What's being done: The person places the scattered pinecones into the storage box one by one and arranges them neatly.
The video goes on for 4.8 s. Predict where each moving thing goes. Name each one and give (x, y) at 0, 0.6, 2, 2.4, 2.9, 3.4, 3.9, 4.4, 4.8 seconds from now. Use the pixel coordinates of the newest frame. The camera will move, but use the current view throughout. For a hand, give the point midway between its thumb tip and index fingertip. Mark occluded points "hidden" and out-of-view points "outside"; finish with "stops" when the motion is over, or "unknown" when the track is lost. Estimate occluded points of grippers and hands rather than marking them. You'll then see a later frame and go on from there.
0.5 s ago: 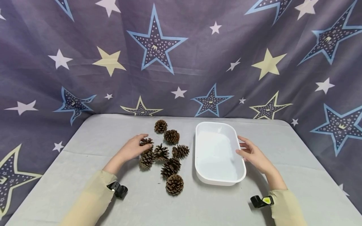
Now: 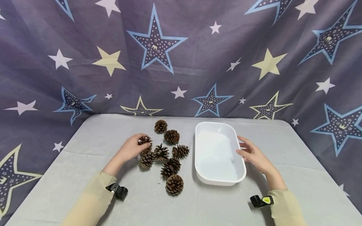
brown pinecone: (145, 143) (146, 135) (176, 130) (185, 128) (197, 126) (206, 126) (213, 126) (219, 131) (218, 131)
left hand: (145, 138) (146, 132) (177, 125) (186, 125) (198, 122) (208, 124) (214, 125) (220, 131) (219, 132)

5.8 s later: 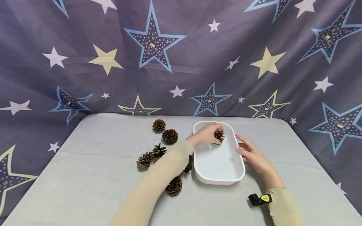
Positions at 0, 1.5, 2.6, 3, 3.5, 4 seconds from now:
left hand: (219, 136) (219, 132) (219, 131) (218, 132) (214, 134) (203, 131)

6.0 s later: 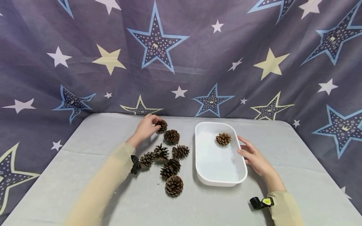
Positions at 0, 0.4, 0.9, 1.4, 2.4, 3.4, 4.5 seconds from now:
brown pinecone: (161, 126) (161, 126) (161, 125) (162, 126) (160, 125) (162, 122) (178, 123)
left hand: (157, 123) (157, 122) (160, 123) (161, 125) (160, 124) (162, 120) (178, 120)

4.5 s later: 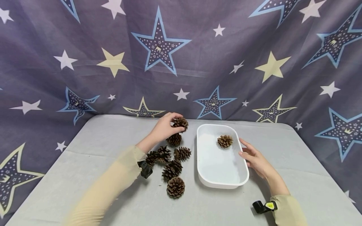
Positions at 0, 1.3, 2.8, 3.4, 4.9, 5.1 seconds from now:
brown pinecone: (180, 124) (207, 131) (212, 134) (210, 135) stops
left hand: (180, 122) (207, 129) (211, 134) (208, 135) (206, 131) (202, 128)

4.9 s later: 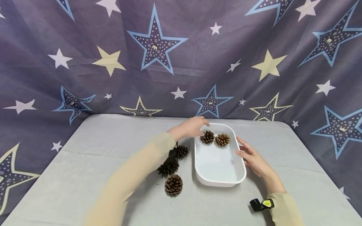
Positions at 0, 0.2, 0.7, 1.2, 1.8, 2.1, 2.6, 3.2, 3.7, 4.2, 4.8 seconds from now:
brown pinecone: (170, 137) (170, 137) (170, 137) (170, 137) (172, 138) (174, 137) (175, 137) (175, 136) (175, 135) (175, 132) (178, 132)
left hand: (203, 130) (199, 127) (186, 126) (172, 128) (168, 135) (170, 135) (171, 135) (172, 135) (172, 132) (172, 131) (177, 130)

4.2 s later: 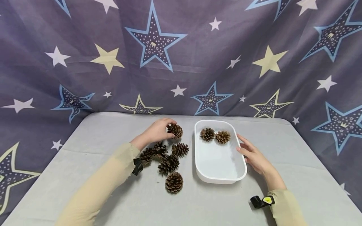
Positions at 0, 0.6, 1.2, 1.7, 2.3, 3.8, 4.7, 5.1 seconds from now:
brown pinecone: (174, 131) (178, 130) (185, 129) (195, 128) (211, 132) (225, 144) stops
left hand: (172, 129) (177, 128) (185, 126) (195, 125) (210, 131) (224, 142) stops

